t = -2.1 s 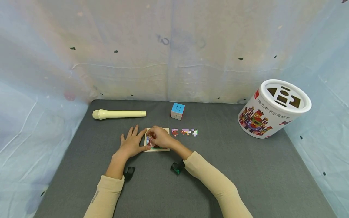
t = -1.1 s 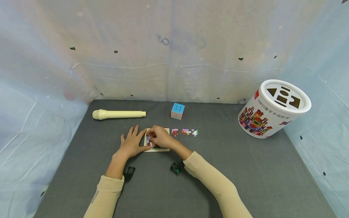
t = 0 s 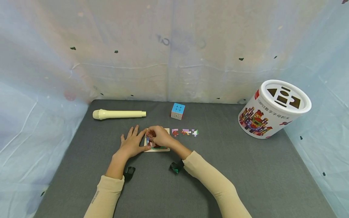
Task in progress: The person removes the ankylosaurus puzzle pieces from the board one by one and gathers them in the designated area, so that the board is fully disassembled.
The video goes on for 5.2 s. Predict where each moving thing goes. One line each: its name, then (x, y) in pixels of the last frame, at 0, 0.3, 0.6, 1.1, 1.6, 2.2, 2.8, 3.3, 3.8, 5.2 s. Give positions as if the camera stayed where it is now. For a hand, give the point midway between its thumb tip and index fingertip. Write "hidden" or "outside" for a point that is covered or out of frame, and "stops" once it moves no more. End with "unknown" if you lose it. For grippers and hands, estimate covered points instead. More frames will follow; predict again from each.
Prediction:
puzzle piece with dinosaur face: (150, 139) (151, 139) (150, 139) (151, 138) (152, 137) (159, 137) (174, 139) (176, 141) stops
right hand: (146, 138) (146, 137) (147, 137) (147, 137) (147, 136) (155, 134) (171, 137) (172, 139) stops

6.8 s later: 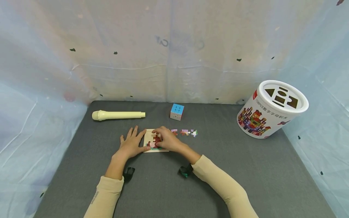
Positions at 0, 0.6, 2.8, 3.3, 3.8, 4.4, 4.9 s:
reddish-brown dinosaur body puzzle piece: (156, 140) (156, 140) (157, 139) (158, 138) (159, 138) (174, 136) (186, 138)
right hand: (151, 139) (151, 139) (152, 139) (153, 139) (153, 138) (170, 134) (182, 137)

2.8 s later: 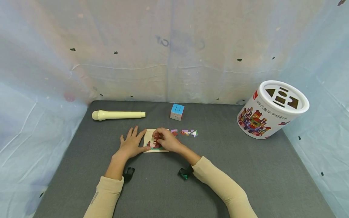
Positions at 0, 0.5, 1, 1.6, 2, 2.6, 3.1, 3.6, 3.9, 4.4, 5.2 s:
reddish-brown dinosaur body puzzle piece: (157, 139) (158, 138) (159, 138) (174, 137) (186, 138) (186, 141) stops
right hand: (152, 139) (153, 139) (153, 138) (170, 135) (182, 137) (181, 141) (180, 143) stops

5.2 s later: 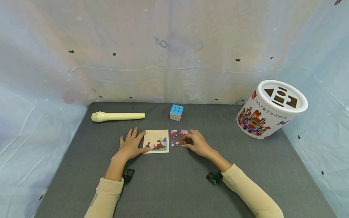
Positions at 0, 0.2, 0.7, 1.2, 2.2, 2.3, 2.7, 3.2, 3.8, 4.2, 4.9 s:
right hand: (180, 144) (180, 144) (176, 140) (157, 143) stops

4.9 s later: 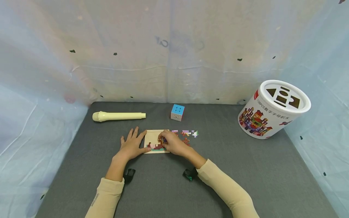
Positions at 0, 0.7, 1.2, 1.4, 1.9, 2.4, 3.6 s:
puzzle piece with blue and purple scenery: (164, 140) (166, 138) (186, 134) (194, 135) (197, 140) (196, 142) (195, 142)
right hand: (157, 143) (160, 138) (180, 133) (188, 135) (193, 142) stops

